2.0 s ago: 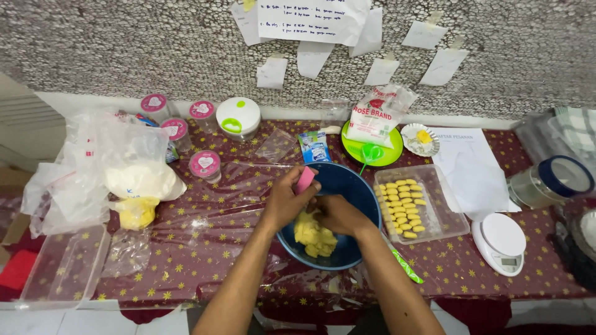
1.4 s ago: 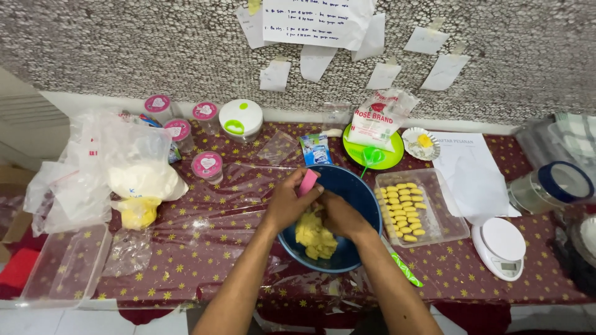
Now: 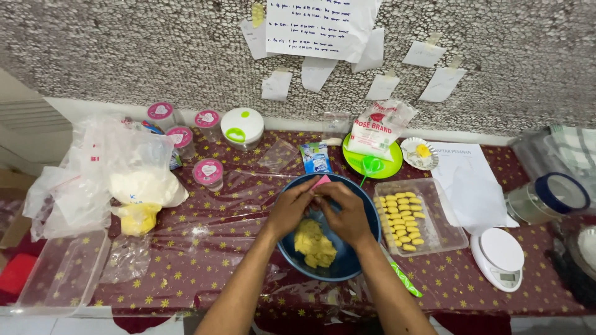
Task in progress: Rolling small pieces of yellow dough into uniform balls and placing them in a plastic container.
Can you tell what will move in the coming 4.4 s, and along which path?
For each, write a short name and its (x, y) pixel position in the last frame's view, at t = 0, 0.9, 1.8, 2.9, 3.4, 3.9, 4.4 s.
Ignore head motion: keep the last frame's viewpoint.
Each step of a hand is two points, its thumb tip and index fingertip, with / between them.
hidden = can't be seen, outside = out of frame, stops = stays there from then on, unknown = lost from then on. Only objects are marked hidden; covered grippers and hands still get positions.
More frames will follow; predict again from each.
small pink plastic mold: (321, 182) hidden (327, 184) (327, 188) (329, 190) (329, 189) (334, 188)
left hand: (309, 195)/(321, 177) (318, 203)/(320, 169) (313, 196)/(320, 172) (312, 193)/(320, 179) (316, 194)/(323, 186) (321, 200)/(326, 182) (316, 202)/(325, 184)
right hand: (315, 199)/(312, 193) (313, 202)/(313, 191) (317, 199)/(313, 189) (319, 197)/(320, 179) (320, 198)/(322, 182) (325, 194)/(325, 180) (324, 194)/(327, 181)

